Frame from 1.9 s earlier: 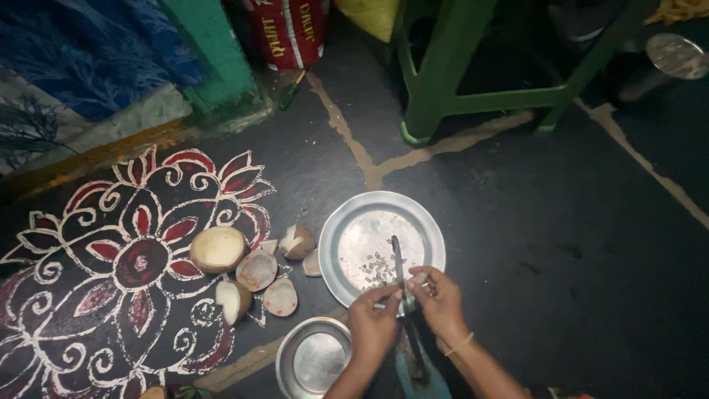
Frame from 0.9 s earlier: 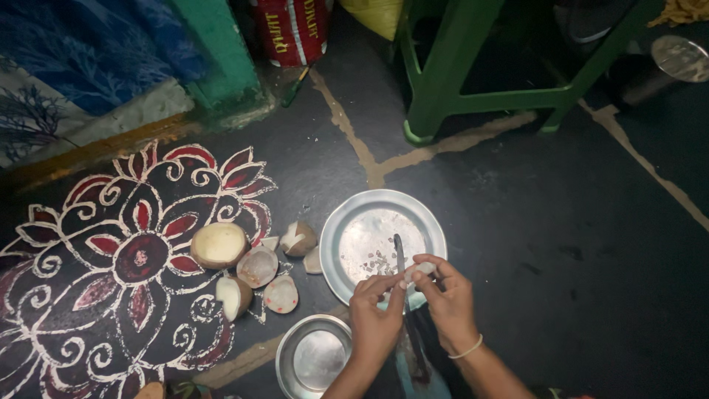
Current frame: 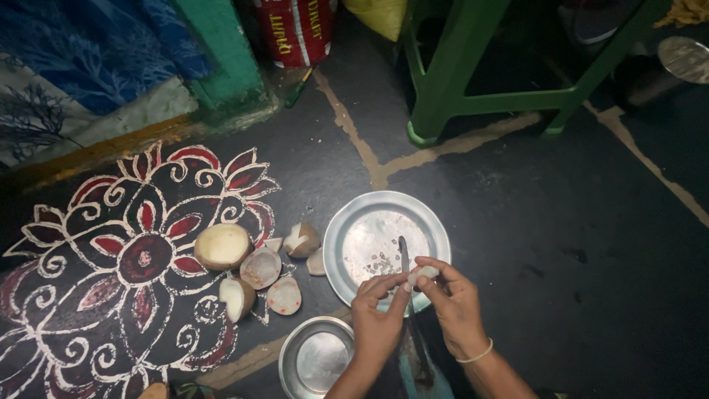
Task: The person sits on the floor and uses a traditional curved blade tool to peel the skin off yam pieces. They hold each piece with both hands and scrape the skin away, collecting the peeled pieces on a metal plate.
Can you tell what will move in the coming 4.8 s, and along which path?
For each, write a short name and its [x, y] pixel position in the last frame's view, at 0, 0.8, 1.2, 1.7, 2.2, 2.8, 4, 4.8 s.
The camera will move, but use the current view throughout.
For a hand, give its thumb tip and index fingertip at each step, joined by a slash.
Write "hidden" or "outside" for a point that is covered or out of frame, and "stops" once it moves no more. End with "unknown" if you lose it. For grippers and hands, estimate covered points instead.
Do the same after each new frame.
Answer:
left hand: [408, 286]/[407, 275] [400, 287]/[398, 275] [407, 285]/[406, 276] [407, 284]/[407, 279] [387, 280]/[394, 278] [406, 282]/[408, 278] [407, 281]/[408, 277] [386, 279]/[392, 279]
right hand: [418, 278]/[417, 261] [423, 276]/[426, 265] [421, 277]/[417, 265] [416, 276]/[411, 278] [422, 272]/[413, 276] [416, 276]/[411, 276] [416, 276]/[411, 272] [422, 277]/[417, 267]

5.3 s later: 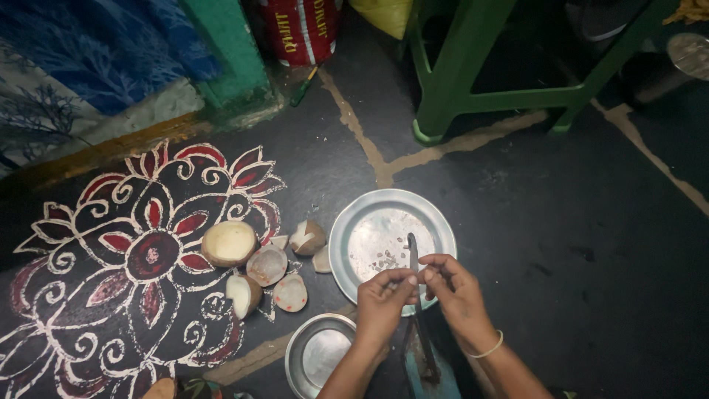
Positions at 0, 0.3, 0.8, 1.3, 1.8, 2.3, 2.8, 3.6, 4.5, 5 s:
small pale brown-skinned yam slice: [420, 275] [421, 275] [416, 292] [422, 276] stops
left hand: [413, 280]/[415, 273] [415, 279]/[418, 274] [411, 291]/[413, 290] [413, 280]/[414, 276] [410, 279]/[413, 272] [414, 280]/[418, 276] [394, 282]/[401, 282] [416, 279]/[418, 274] stops
right hand: [424, 273]/[420, 262] [423, 272]/[418, 263] [420, 281]/[416, 278] [429, 273]/[425, 265] [424, 276]/[422, 264] [424, 275]/[421, 270] [427, 277]/[426, 272] [424, 275]/[420, 272] [429, 272]/[425, 262] [422, 276]/[418, 267]

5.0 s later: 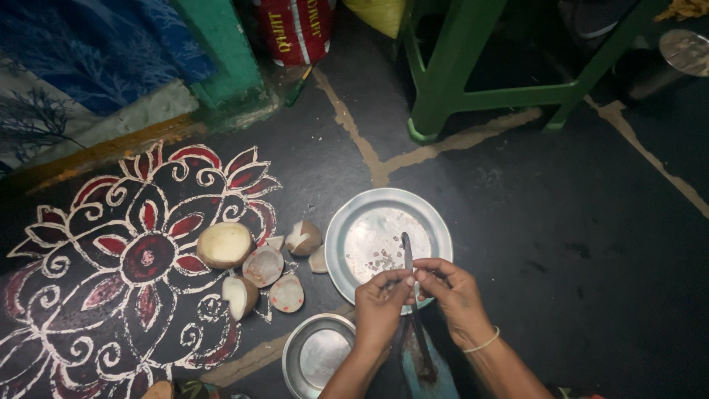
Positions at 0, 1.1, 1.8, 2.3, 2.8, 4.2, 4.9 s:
left hand: [412, 280]/[413, 274] [409, 279]/[410, 274] [395, 278]/[399, 275] [409, 278]/[409, 274] [401, 283]/[405, 281] [406, 278]/[406, 278] [404, 277]/[408, 273]

